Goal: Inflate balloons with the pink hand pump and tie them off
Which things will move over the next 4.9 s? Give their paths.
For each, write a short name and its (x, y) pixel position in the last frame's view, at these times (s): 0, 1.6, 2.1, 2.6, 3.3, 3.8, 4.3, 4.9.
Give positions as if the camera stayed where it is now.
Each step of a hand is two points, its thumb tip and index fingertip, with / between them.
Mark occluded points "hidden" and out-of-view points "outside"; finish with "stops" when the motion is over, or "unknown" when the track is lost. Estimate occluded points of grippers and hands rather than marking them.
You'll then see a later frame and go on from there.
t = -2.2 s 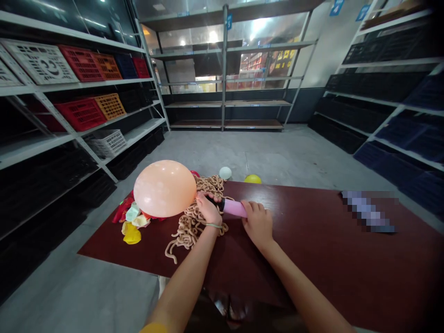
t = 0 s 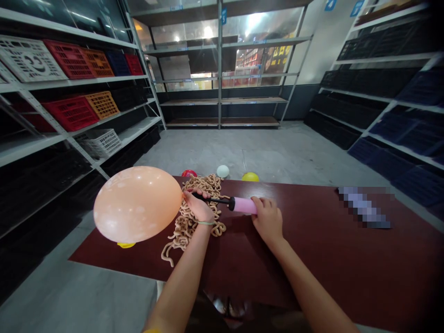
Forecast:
peach balloon: (137, 204) (140, 197) (145, 192) (146, 194) (147, 198) (144, 193) (143, 195) (145, 201)
pink hand pump: (241, 205) (235, 206) (242, 205) (231, 209) (232, 208) (229, 207) (251, 204) (243, 204)
right hand: (256, 211)/(252, 199) (251, 214)/(247, 201) (260, 211)/(255, 198) (245, 217)/(242, 204) (249, 215)/(245, 202) (249, 215)/(242, 201) (269, 208)/(264, 197) (261, 209)/(256, 197)

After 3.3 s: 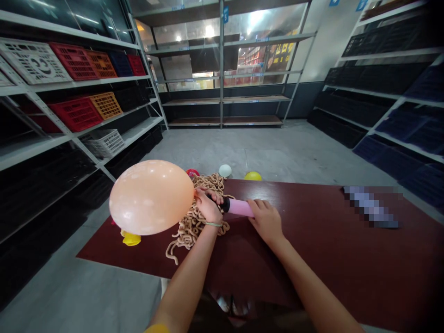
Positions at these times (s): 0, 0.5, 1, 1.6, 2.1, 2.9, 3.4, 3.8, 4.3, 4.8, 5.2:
peach balloon: (152, 197) (149, 192) (148, 194) (150, 200) (153, 196) (158, 189) (149, 198) (149, 190) (157, 188) (153, 188) (153, 189)
pink hand pump: (236, 207) (233, 207) (255, 204) (247, 204) (233, 206) (236, 204) (240, 205) (255, 201) (237, 204) (238, 205) (254, 203)
right hand: (253, 214)/(249, 201) (252, 215)/(246, 200) (273, 207)/(268, 196) (265, 209)/(259, 196) (251, 214)/(243, 199) (255, 212)/(248, 198) (258, 212)/(252, 197) (273, 205)/(268, 193) (257, 211)/(250, 198) (258, 213)/(251, 199) (275, 209)/(265, 195)

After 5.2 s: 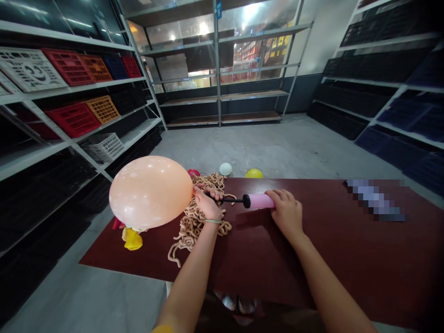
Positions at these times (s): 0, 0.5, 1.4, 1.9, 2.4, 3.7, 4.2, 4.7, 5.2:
peach balloon: (151, 191) (158, 191) (159, 197) (131, 183) (169, 156) (235, 160) (243, 169) (246, 170) (251, 166)
pink hand pump: (255, 202) (239, 203) (242, 202) (246, 199) (228, 214) (233, 215) stops
left hand: (195, 185)/(204, 186) (201, 185)/(208, 186) (206, 186)/(212, 191) (174, 176)/(185, 185) (202, 180)/(204, 193) (228, 199)/(223, 206) (223, 193)/(223, 205) (221, 190)/(221, 203) (224, 195)/(222, 198)
right hand: (276, 206)/(266, 193) (259, 210)/(250, 196) (260, 208)/(254, 195) (265, 208)/(259, 195) (244, 220)/(238, 204) (227, 196)/(204, 194) (230, 196)/(219, 186) (227, 193)/(217, 187) (230, 192)/(219, 187)

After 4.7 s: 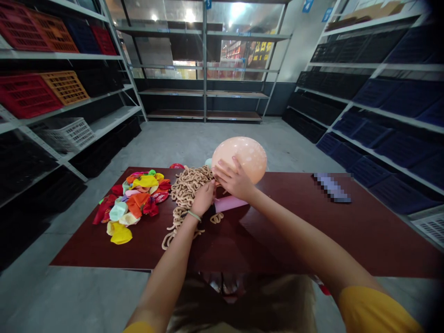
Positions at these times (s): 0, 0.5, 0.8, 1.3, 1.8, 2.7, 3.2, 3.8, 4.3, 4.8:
peach balloon: (239, 161) (245, 157) (245, 157) (238, 165) (239, 165) (238, 167) (234, 166) (226, 165) (227, 164) (219, 161)
short beige cord piece: (216, 218) (216, 218) (216, 218) (216, 218) (217, 217) (222, 171) (214, 175) (206, 179) stops
left hand: (216, 180)/(215, 193) (219, 184)/(216, 187) (219, 185)/(218, 188) (216, 187)/(215, 190) (217, 186)/(215, 189) (215, 185)/(215, 186) (206, 180)/(206, 179) stops
right hand: (221, 183)/(212, 178) (224, 182)/(214, 177) (226, 183)/(214, 177) (233, 204)/(222, 198) (226, 217)/(224, 216) (225, 162)/(223, 165) unknown

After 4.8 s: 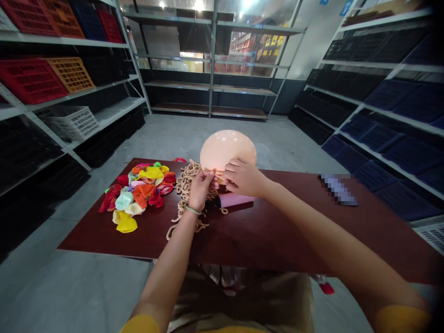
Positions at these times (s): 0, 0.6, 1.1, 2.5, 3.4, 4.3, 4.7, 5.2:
peach balloon: (228, 155) (221, 152) (227, 157) (233, 157) (231, 156) (234, 157) (240, 156) (236, 157)
short beige cord piece: (216, 176) (225, 179) (226, 181) (225, 180) (223, 180) (232, 185) stops
left hand: (215, 172)/(213, 177) (223, 179)/(226, 176) (228, 181)/(226, 188) (228, 181)/(225, 182) (224, 179)/(218, 179) (228, 183)/(228, 183) (231, 181)/(227, 185) (233, 182)/(229, 188)
right hand: (225, 182)/(226, 181) (229, 179)/(228, 179) (226, 176)/(232, 178) (229, 175)/(226, 177) (228, 178)/(226, 179) (243, 185)/(240, 186) (243, 187)/(242, 184) (236, 190)/(239, 191)

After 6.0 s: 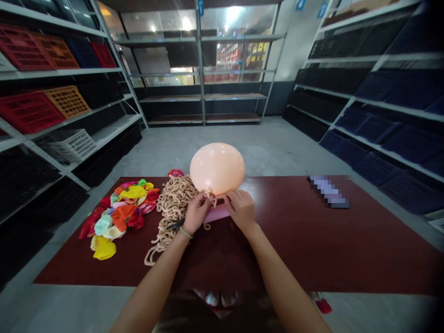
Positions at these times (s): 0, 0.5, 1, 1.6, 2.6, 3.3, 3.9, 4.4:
peach balloon: (217, 168) (209, 155) (207, 177) hidden hidden hidden hidden hidden
pink hand pump: (216, 214) (216, 214) (208, 215) (196, 216) (191, 202) (219, 197) (215, 201) (214, 202)
yellow uninflated balloon: (104, 248) (104, 248) (104, 248) (107, 250) (136, 226) (172, 187) (172, 188) (169, 188)
short beige cord piece: (213, 198) (211, 175) hidden hidden hidden hidden hidden hidden
left hand: (213, 198)/(211, 202) (213, 188)/(210, 176) (173, 205)/(175, 201) (105, 244)/(107, 241) (137, 222)/(138, 221) (168, 183)/(172, 183) (167, 186)/(172, 181) (165, 186)/(169, 181)
right hand: (226, 197)/(227, 198) (235, 191)/(229, 180) (216, 208)/(214, 200) (199, 221)/(194, 205) (198, 209)/(194, 192) (225, 205)/(221, 189) (222, 208)/(217, 192) (220, 209)/(216, 193)

